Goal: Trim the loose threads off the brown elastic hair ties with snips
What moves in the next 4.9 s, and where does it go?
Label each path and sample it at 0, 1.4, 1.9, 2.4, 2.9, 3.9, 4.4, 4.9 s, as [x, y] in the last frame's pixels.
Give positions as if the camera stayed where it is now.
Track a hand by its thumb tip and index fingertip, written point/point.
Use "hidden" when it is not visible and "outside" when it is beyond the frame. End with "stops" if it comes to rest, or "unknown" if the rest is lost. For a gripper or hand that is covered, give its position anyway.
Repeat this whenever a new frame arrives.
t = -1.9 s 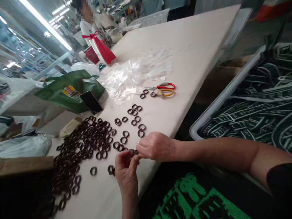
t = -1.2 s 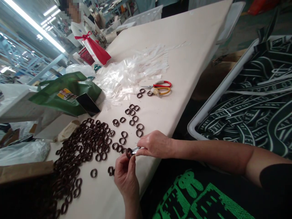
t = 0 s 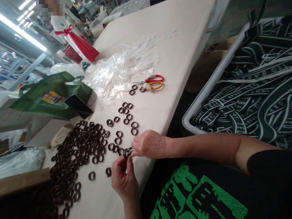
small metal thread snips: [130, 150] [129, 164] [142, 121] [145, 113] [145, 113] [145, 114] [145, 114] [144, 115]
brown elastic hair tie: hidden [125, 170] [105, 177] hidden hidden hidden hidden hidden
brown elastic hair tie: [129, 117] [129, 117] [129, 117] [129, 117] [114, 118] [131, 131] stops
brown elastic hair tie: [126, 111] [126, 111] [126, 111] [126, 111] [126, 111] [126, 111] [120, 109] [120, 127]
right hand: [130, 156]/[138, 148] [130, 172]/[137, 158] [141, 125]/[145, 122] [144, 116]/[147, 115] stops

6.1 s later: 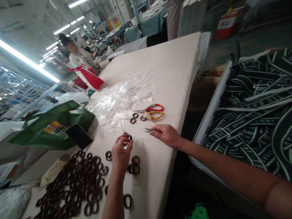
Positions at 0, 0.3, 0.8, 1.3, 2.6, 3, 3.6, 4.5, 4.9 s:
small metal thread snips: [150, 131] [137, 145] [133, 157] [130, 169] hidden [131, 205] [134, 200] [135, 171] [146, 148]
brown elastic hair tie: [130, 138] [134, 162] [136, 173] [128, 189] hidden [127, 213] [128, 211] [111, 198] [119, 187]
left hand: [132, 141]/[131, 144] [137, 156]/[136, 158] [136, 177]/[131, 167] [131, 190]/[125, 182] [142, 201]/[136, 195] [136, 209]/[131, 208] [133, 212]/[126, 201] [110, 203]/[112, 194] [123, 187]/[120, 182]
right hand: [148, 134]/[151, 135] [134, 153]/[138, 149] [132, 167]/[135, 166] [128, 176]/[133, 176] unknown

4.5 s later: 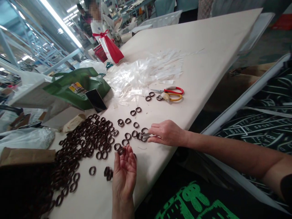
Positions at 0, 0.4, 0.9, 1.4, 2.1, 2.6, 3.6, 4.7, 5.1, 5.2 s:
small metal thread snips: [147, 136] [159, 122] [160, 119] [161, 118] [163, 116] [164, 117] [147, 145] [148, 148] [149, 143] [149, 142]
brown elastic hair tie: [122, 151] [129, 146] hidden hidden hidden hidden hidden hidden hidden hidden
brown elastic hair tie: [133, 113] [133, 113] [133, 112] [126, 115] [141, 126] stops
brown elastic hair tie: [139, 109] [139, 109] [139, 109] [139, 109] [139, 109] [136, 115] [138, 152] [141, 153] stops
left hand: [120, 155]/[123, 148] [133, 146]/[129, 143] [133, 116]/[133, 115] [126, 116]/[127, 118] [141, 118]/[141, 116] [137, 113]/[137, 117] [140, 154]/[127, 137] [146, 154]/[134, 137] [145, 152]/[131, 136] [145, 152]/[131, 137]
right hand: [147, 141]/[151, 135] [159, 125]/[164, 125] [161, 122]/[163, 123] [162, 121]/[165, 121] [164, 119]/[165, 119] [163, 119]/[165, 119] [150, 152]/[151, 140] [150, 155]/[155, 144] [153, 150]/[155, 140] [153, 149]/[155, 139]

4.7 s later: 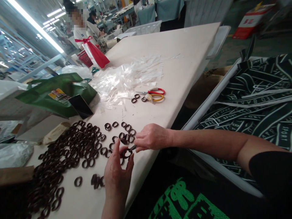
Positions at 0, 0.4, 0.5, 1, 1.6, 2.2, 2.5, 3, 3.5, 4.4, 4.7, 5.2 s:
small metal thread snips: [133, 148] [133, 143] [134, 141] [135, 144] [135, 146] [135, 149] [134, 149] [135, 145] [134, 150] [133, 152] [131, 148] [132, 149]
brown elastic hair tie: [126, 153] [127, 152] [127, 151] [127, 152] [129, 152] [129, 153] [129, 153] [124, 154] [128, 155] [128, 155] [128, 156] [124, 161]
left hand: [131, 153]/[118, 138] [130, 152]/[115, 138] [130, 152]/[115, 139] [130, 152]/[114, 138] [133, 152]/[118, 137] [132, 153]/[119, 140] [132, 154]/[120, 141] [126, 156]/[117, 145] [132, 158]/[120, 146] [129, 157]/[124, 152] [125, 158]/[120, 153] [120, 162]/[114, 156]
right hand: [135, 154]/[140, 143] [136, 149]/[140, 139] [136, 147]/[139, 138] [138, 149]/[140, 139] [138, 152]/[141, 141] [137, 154]/[142, 143] [137, 154]/[143, 145] [136, 150]/[139, 141] [137, 155]/[141, 146] [134, 155]/[140, 148] [133, 148]/[139, 153] [133, 153]/[140, 153]

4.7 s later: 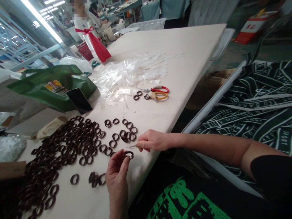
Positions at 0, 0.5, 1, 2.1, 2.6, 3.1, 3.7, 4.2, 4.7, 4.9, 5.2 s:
small metal thread snips: [133, 147] [135, 148] [131, 157] [149, 113] [154, 107] [154, 103] [138, 126] [135, 135] [132, 143] [131, 144] [128, 141]
brown elastic hair tie: [129, 155] [126, 160] [124, 160] hidden hidden hidden hidden hidden hidden hidden hidden
brown elastic hair tie: [136, 97] [136, 97] [136, 97] [136, 97] [136, 97] [131, 115] [121, 152] [124, 153] [129, 150] [126, 153] [120, 156]
left hand: [127, 157]/[121, 152] [122, 161]/[115, 155] [120, 163]/[110, 155] unknown
right hand: [135, 147]/[141, 152] [136, 152]/[143, 152] [133, 162]/[139, 153] [149, 115]/[154, 116] [154, 106]/[157, 112] [155, 104]/[157, 110] [140, 130]/[142, 133] [133, 142]/[138, 147] [129, 151]/[134, 150] [126, 153]/[132, 154] [128, 144]/[132, 150]

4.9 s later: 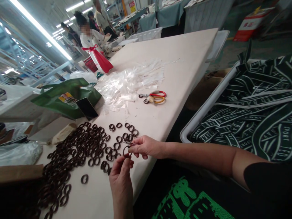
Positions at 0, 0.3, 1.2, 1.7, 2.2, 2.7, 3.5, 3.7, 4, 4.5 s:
small metal thread snips: [131, 144] [128, 142] [129, 150] [130, 150] [130, 142] [132, 141] [131, 151] stops
brown elastic hair tie: [127, 152] [122, 155] [126, 154] [127, 154] [116, 155] [113, 157] [127, 154] [128, 154] [128, 155] [130, 155]
left hand: [128, 158]/[126, 156] [121, 158]/[120, 159] [126, 158]/[124, 160] [128, 157]/[125, 158] [112, 157]/[114, 159] [113, 162]/[112, 158] [125, 158]/[125, 162] [126, 159]/[126, 162] [128, 159]/[127, 162] [129, 160]/[128, 160]
right hand: [127, 152]/[133, 153] [128, 144]/[133, 150] [130, 156]/[136, 147] [130, 154]/[137, 148] [130, 147]/[137, 142] [132, 145]/[138, 141] [132, 154]/[139, 148] [132, 154]/[139, 149] [134, 154]/[140, 150] [135, 154]/[141, 152]

